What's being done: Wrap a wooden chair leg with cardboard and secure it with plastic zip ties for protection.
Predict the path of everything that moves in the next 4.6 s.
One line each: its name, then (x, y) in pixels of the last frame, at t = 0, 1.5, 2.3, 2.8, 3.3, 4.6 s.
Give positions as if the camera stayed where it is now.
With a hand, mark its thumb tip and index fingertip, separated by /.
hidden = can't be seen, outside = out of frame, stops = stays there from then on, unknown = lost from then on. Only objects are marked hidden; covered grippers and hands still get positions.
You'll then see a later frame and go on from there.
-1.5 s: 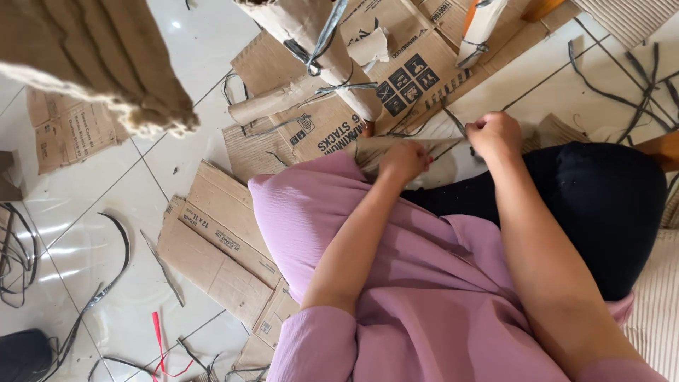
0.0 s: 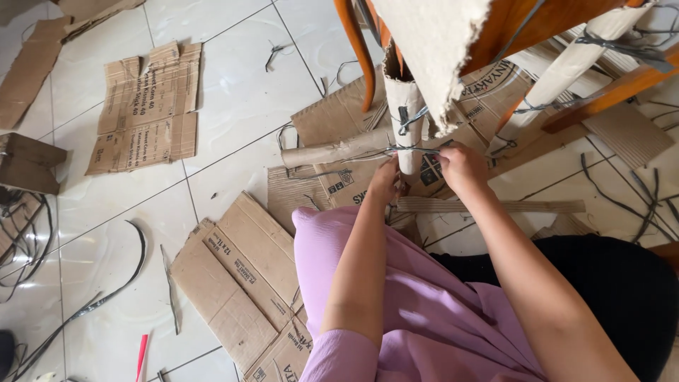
dark gray plastic tie strip: (418, 152) (412, 196) (416, 193) (399, 176) (407, 184) (397, 181)
left hand: (398, 151)/(402, 156) (409, 186)/(423, 187) (400, 188)/(405, 185) (398, 174)/(392, 165) (412, 185)/(408, 191) (383, 169)/(388, 173)
right hand: (439, 158)/(438, 159) (417, 204)/(413, 204) (410, 191)/(411, 181) (412, 188)/(404, 190) (410, 193)/(405, 190) (415, 202)/(409, 201)

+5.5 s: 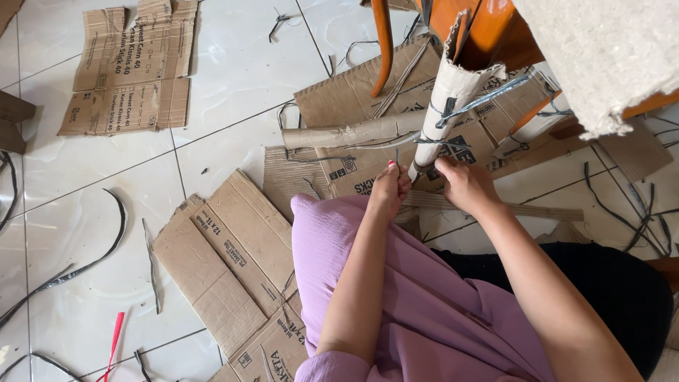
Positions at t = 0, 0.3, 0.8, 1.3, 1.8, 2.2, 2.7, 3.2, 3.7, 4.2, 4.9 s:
dark gray plastic tie strip: (418, 171) (428, 172) (431, 176) (430, 179) (431, 178) (431, 175) (432, 177) (429, 172) stops
left hand: (392, 162)/(405, 168) (422, 174)/(421, 172) (429, 171)/(423, 165) (430, 169)/(426, 166) (434, 169)/(430, 167) (432, 169)/(428, 168) (433, 172)/(426, 170) (433, 174)/(426, 169) (434, 176)/(426, 170) (431, 176)/(425, 170) (427, 175)/(421, 169)
right hand: (454, 176)/(436, 168) (450, 180)/(438, 176) (436, 185)/(434, 185) (437, 182)/(438, 184) (439, 186)/(438, 177) (438, 180)/(438, 178) (448, 186)/(445, 183) (437, 170)/(433, 167) (434, 170)/(431, 167) (432, 170)/(432, 164) (428, 169)/(433, 163)

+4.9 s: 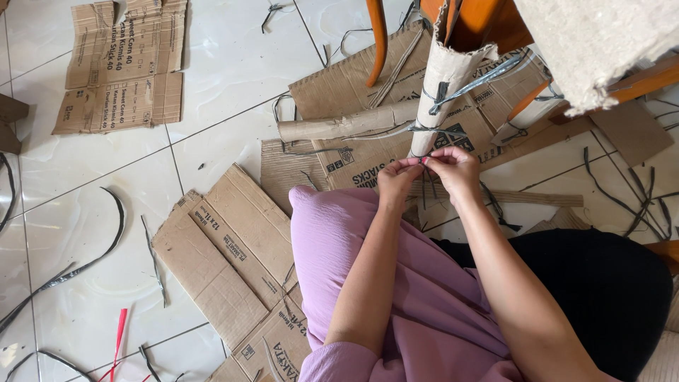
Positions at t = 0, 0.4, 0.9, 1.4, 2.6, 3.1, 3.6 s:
left hand: (424, 166)/(418, 160) (421, 167)/(417, 159) (421, 159)/(419, 160) (421, 158)/(417, 159) (399, 154)/(403, 156) (406, 152)/(399, 149) (427, 133)/(416, 125)
right hand: (425, 160)/(430, 154) (423, 159)/(430, 153) (421, 158)/(429, 153) (429, 171)/(433, 157) (456, 138)/(453, 139) (525, 129)/(531, 125) (567, 53)/(594, 34)

